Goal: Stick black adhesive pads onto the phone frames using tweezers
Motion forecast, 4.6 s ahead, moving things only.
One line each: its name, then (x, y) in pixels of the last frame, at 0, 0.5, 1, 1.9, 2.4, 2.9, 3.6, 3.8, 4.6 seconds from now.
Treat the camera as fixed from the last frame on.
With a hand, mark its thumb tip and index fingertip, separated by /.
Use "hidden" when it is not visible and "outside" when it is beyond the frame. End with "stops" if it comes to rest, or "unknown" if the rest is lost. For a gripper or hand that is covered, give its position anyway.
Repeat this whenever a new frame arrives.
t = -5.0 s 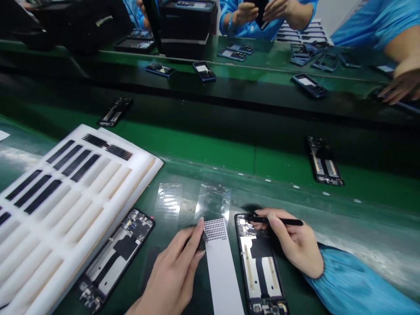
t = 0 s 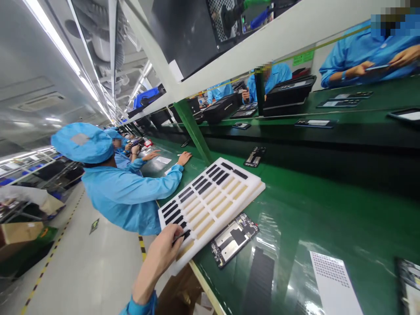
black tweezers: hidden hidden outside (289, 236) (302, 259) (300, 258) (301, 258) (307, 262) (391, 258)
stack of black plastic covers: (182, 236) (182, 234) (211, 243) (259, 275) (248, 261) (251, 264) (252, 264) (251, 259) (256, 247)
left hand: (180, 237)/(182, 238) (186, 239)/(188, 236) (201, 241)/(209, 232) (258, 276)/(264, 255) (244, 236)/(263, 250) (249, 239)/(269, 253) (251, 239)/(271, 254) (258, 248)/(271, 254) (271, 247)/(271, 241)

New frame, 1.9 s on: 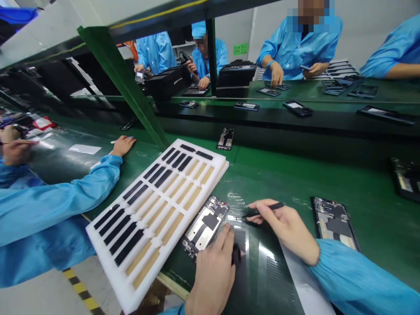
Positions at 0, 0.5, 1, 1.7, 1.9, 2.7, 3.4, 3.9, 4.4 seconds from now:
black tweezers: (264, 209) (289, 231) (288, 231) (289, 231) (292, 231) (323, 202) (322, 219) (307, 176) (301, 177)
stack of black plastic covers: (236, 254) (235, 253) (239, 256) (240, 254) (238, 249) (235, 232) (283, 254) (273, 219) (275, 213)
left hand: (234, 255)/(237, 232) (227, 227)/(246, 233) (233, 228)/(251, 234) (234, 227)/(253, 234) (243, 234)/(254, 234) (249, 226)/(246, 219) (262, 245)/(282, 228) (255, 215)/(270, 198) (258, 209)/(272, 193)
right hand: (258, 203)/(249, 210) (281, 219)/(264, 229) (279, 221)/(267, 230) (280, 222)/(266, 230) (282, 224)/(268, 235) (320, 190)/(308, 203) (319, 216)/(304, 223) (308, 167)/(295, 181) (299, 171)/(289, 182)

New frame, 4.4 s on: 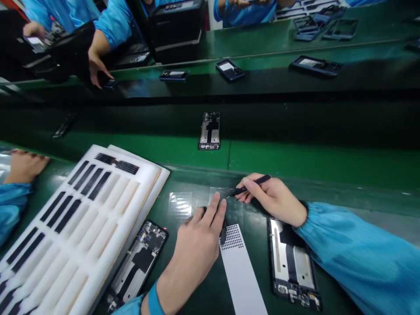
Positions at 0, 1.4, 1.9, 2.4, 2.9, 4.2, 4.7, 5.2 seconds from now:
black tweezers: (248, 186) (253, 202) (256, 205) (263, 197) (268, 241) (271, 238) (273, 243) (298, 203)
stack of black plastic covers: (222, 232) (221, 224) (220, 225) (213, 224) (229, 291) (232, 284) (230, 282) (232, 288)
left hand: (203, 230)/(222, 202) (227, 225)/(236, 220) (227, 223)/(236, 222) (220, 222)/(230, 218) (208, 294)/(236, 260) (207, 290)/(236, 251) (203, 290)/(234, 250) (208, 274)/(243, 254)
right hand: (242, 180)/(237, 190) (246, 199)/(235, 207) (248, 204)/(237, 208) (264, 188)/(252, 202) (261, 242)/(248, 244) (263, 241)/(252, 245) (265, 245)/(241, 233) (292, 199)/(276, 216)

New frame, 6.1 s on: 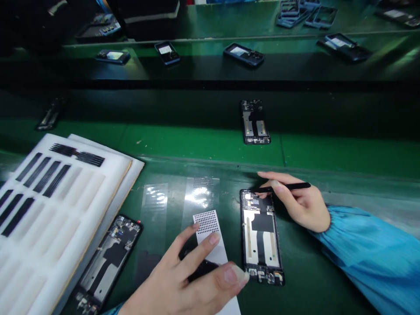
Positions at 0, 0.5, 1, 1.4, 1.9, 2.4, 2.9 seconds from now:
black tweezers: (281, 187) (296, 167) (297, 165) (291, 166) (291, 166) (288, 165) (294, 162)
stack of black plastic covers: (200, 264) (190, 245) (262, 307) outside (272, 312) hidden hidden
left hand: (213, 280)/(245, 280) (196, 246)/(204, 220) (249, 279)/(260, 265) (260, 286)/(274, 275) (255, 286)/(277, 276) (244, 276)/(271, 268) (224, 261)/(265, 238)
right hand: (273, 183)/(256, 188) (300, 162)/(282, 158) (304, 155)/(278, 157) (292, 155)/(274, 159) (289, 155)/(275, 162) (284, 154)/(275, 159) (295, 150)/(286, 153)

